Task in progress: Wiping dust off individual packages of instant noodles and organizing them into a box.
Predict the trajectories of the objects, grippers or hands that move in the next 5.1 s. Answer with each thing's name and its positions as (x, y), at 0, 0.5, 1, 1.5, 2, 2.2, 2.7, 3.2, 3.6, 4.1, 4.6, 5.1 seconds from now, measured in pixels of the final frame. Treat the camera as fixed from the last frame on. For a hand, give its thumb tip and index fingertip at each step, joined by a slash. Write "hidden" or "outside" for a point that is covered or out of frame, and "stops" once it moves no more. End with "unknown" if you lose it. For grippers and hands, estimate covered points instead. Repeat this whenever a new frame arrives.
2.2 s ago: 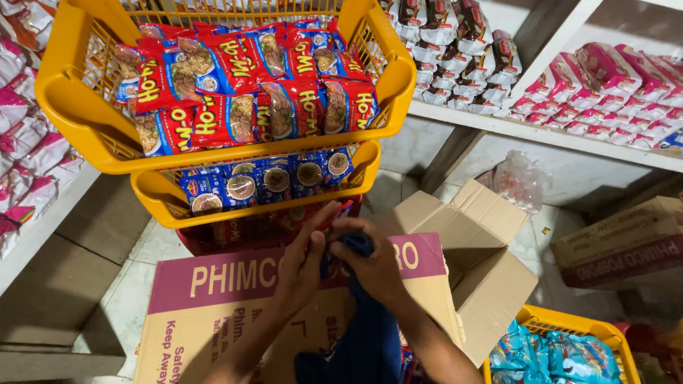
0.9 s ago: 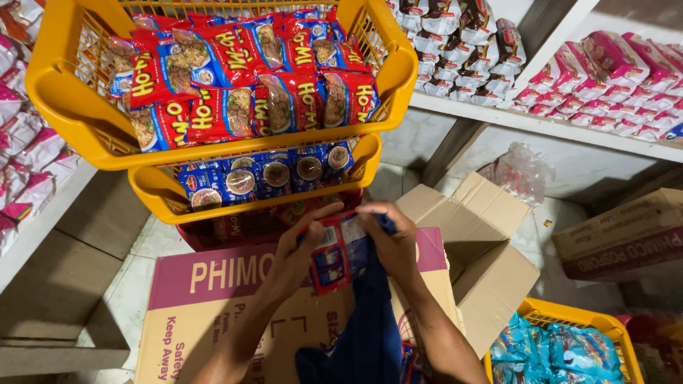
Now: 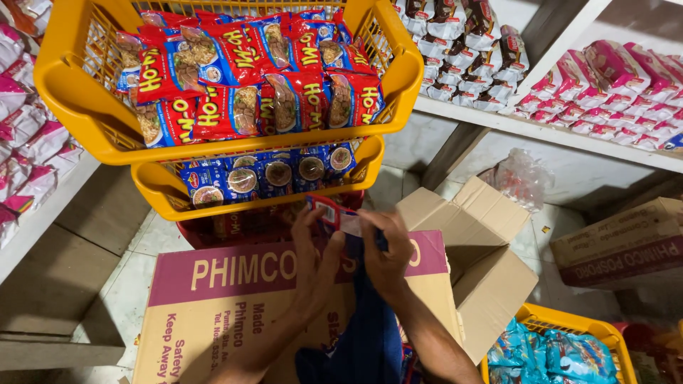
red and blue Ho-Mi noodle packet: (337, 229) (329, 228) (332, 249) (326, 239) (325, 236) (321, 233) (332, 239) (330, 241) (331, 242) (330, 244) (332, 250) (335, 249)
left hand: (340, 232)/(324, 210) (317, 222)/(321, 205) (327, 218)/(326, 220) (295, 212)/(314, 221) (282, 206)/(307, 215) (279, 202)/(309, 211) (296, 200)/(312, 213) (298, 195)/(320, 211) (301, 193)/(326, 203) (293, 215)/(332, 232) (305, 194)/(329, 208) (336, 207)/(333, 214)
right hand: (362, 220)/(360, 217) (326, 234)/(319, 221) (357, 214)/(357, 200) (336, 239)/(324, 214) (315, 250)/(317, 219) (332, 241)/(323, 208) (353, 235)/(328, 219) (356, 235)/(335, 210) (351, 228)/(341, 206) (342, 228)/(324, 218) (343, 243)/(323, 222) (357, 220)/(343, 207)

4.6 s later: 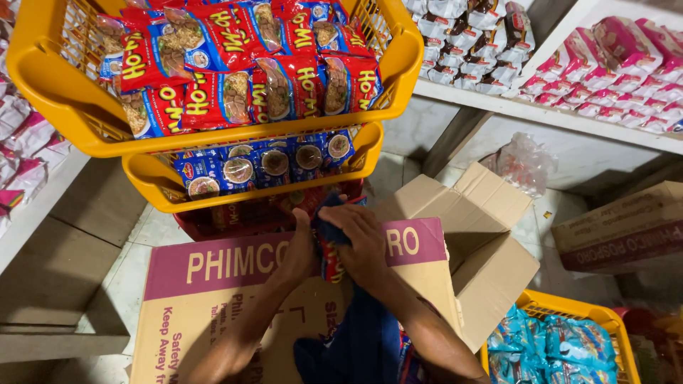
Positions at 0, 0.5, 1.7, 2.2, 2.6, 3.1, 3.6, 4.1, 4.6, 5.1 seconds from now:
left hand: (301, 183)/(327, 197) (333, 196)/(331, 204) (305, 189)/(328, 196) (308, 188)/(314, 195) (298, 202)/(328, 192) (299, 200)/(324, 191) (299, 200)/(324, 193) (301, 202)/(325, 195) (303, 202)/(326, 194) (305, 196)/(296, 207)
right hand: (341, 233)/(320, 212) (355, 210)/(340, 197) (346, 216)/(331, 205) (339, 222)/(319, 214) (329, 227)/(309, 222) (332, 222)/(313, 216) (335, 220)/(315, 215) (335, 223)/(315, 215) (332, 222)/(315, 218) (336, 235)/(318, 212)

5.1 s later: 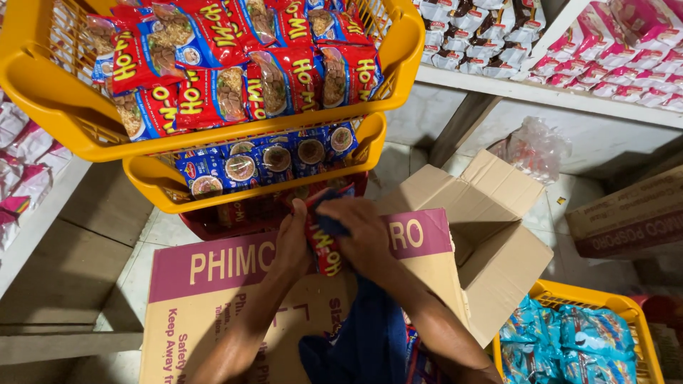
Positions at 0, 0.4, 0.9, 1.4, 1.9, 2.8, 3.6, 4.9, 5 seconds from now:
red and blue Ho-Mi noodle packet: (328, 231) (329, 229) (323, 233) (330, 224) (315, 211) (299, 202) (303, 210) (311, 214) (309, 212)
left hand: (305, 192)/(298, 204) (303, 191)/(328, 185) (287, 196)/(324, 193) (345, 207)/(321, 210) (305, 194)/(311, 207) (276, 191)/(288, 206) (299, 193)/(300, 200) (309, 199)/(308, 206) (304, 200)/(302, 207)
right hand: (338, 231)/(319, 208) (330, 234)/(305, 218) (338, 211)/(343, 176) (357, 197)/(363, 179) (339, 221)/(317, 196) (306, 251)/(288, 229) (320, 232)/(303, 218) (342, 215)/(329, 199) (341, 217)/(328, 195)

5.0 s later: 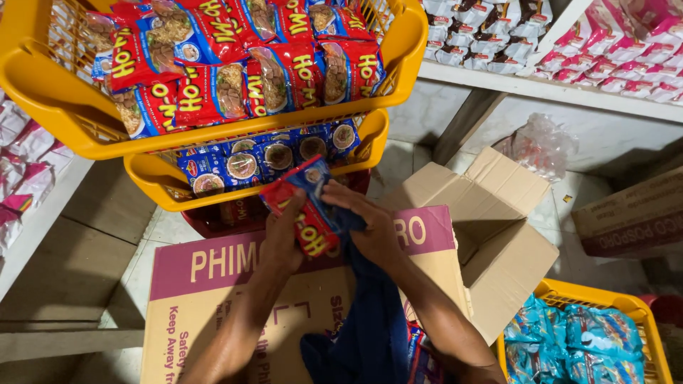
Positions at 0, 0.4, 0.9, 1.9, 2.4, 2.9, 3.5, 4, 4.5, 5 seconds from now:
red and blue Ho-Mi noodle packet: (307, 207) (311, 210) (308, 208) (306, 206) (307, 208) (306, 209) (305, 208) (308, 207) (312, 180) (284, 195)
left hand: (302, 195)/(301, 202) (304, 198)/(304, 201) (300, 195)/(300, 198) (297, 194)/(299, 195) (298, 194)/(297, 199) (302, 192)/(300, 199) (303, 194)/(298, 199) (309, 195)/(302, 197) (303, 190)/(270, 177) (277, 190)/(239, 170)
right hand: (338, 211)/(324, 190) (350, 223)/(338, 184) (338, 210)/(334, 194) (341, 202)/(334, 188) (337, 198)/(332, 183) (336, 199)/(331, 187) (335, 202)/(331, 182) (340, 203)/(334, 175) (335, 196)/(347, 174) (318, 221)/(313, 193)

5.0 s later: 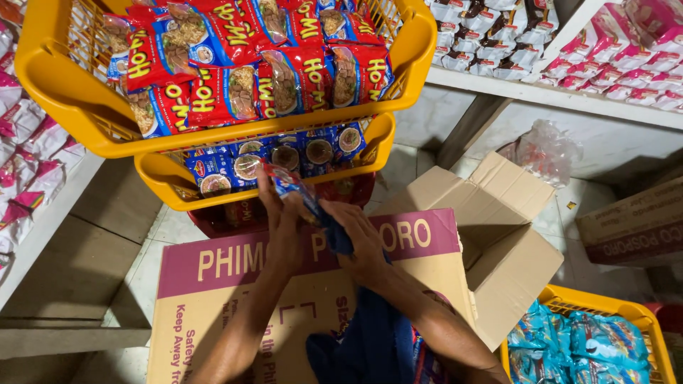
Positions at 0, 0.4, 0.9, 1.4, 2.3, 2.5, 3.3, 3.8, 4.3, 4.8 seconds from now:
red and blue Ho-Mi noodle packet: (296, 197) (307, 204) (311, 210) (320, 215) (318, 215) (316, 216) (316, 215) (317, 216) (323, 221) (325, 221)
left hand: (288, 192)/(252, 171) (286, 185)/(322, 182) (283, 185)/(313, 189) (295, 187)/(326, 189) (298, 188)/(322, 193) (291, 189)/(316, 194) (297, 194)/(323, 194) (298, 195)/(321, 195) (303, 190)/(324, 193) (312, 187)/(331, 203)
right hand: (329, 224)/(325, 196) (315, 251)/(297, 226) (314, 244)/(304, 215) (337, 216)/(321, 195) (324, 222)/(309, 209) (323, 223)/(311, 201) (322, 223)/(304, 213) (322, 223)/(304, 213) (343, 213)/(321, 200) (338, 208)/(325, 185)

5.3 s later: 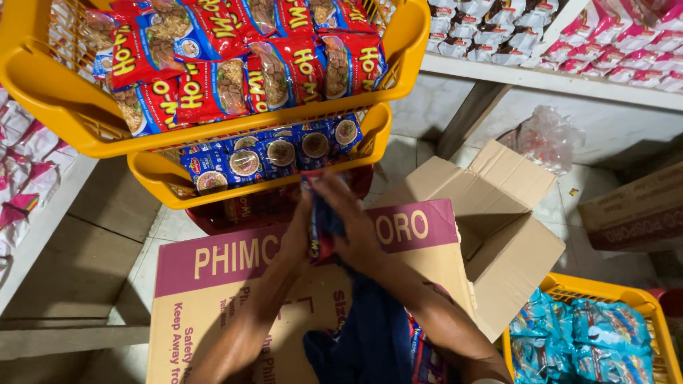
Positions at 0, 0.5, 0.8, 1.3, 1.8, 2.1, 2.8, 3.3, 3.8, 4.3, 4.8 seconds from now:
red and blue Ho-Mi noodle packet: (322, 218) (329, 219) (318, 207) (304, 205) (299, 204) (300, 204) (297, 203) (297, 204) (297, 207) (302, 211) (303, 212)
left hand: (320, 169)/(325, 189) (344, 209)/(334, 212) (322, 191)/(321, 197) (298, 186)/(300, 191) (294, 189)/(294, 191) (301, 186)/(299, 190) (292, 188)/(291, 192) (293, 187)/(296, 191) (294, 186)/(298, 193) (299, 190)/(305, 198) (299, 189)/(308, 199)
right hand: (332, 215)/(314, 183) (341, 201)/(338, 174) (333, 211)/(318, 189) (327, 212)/(306, 196) (328, 238)/(290, 221) (336, 215)/(313, 199) (319, 221)/(297, 207) (329, 217)/(311, 208) (323, 225)/(306, 217) (316, 230)/(303, 213) (315, 233)/(302, 218)

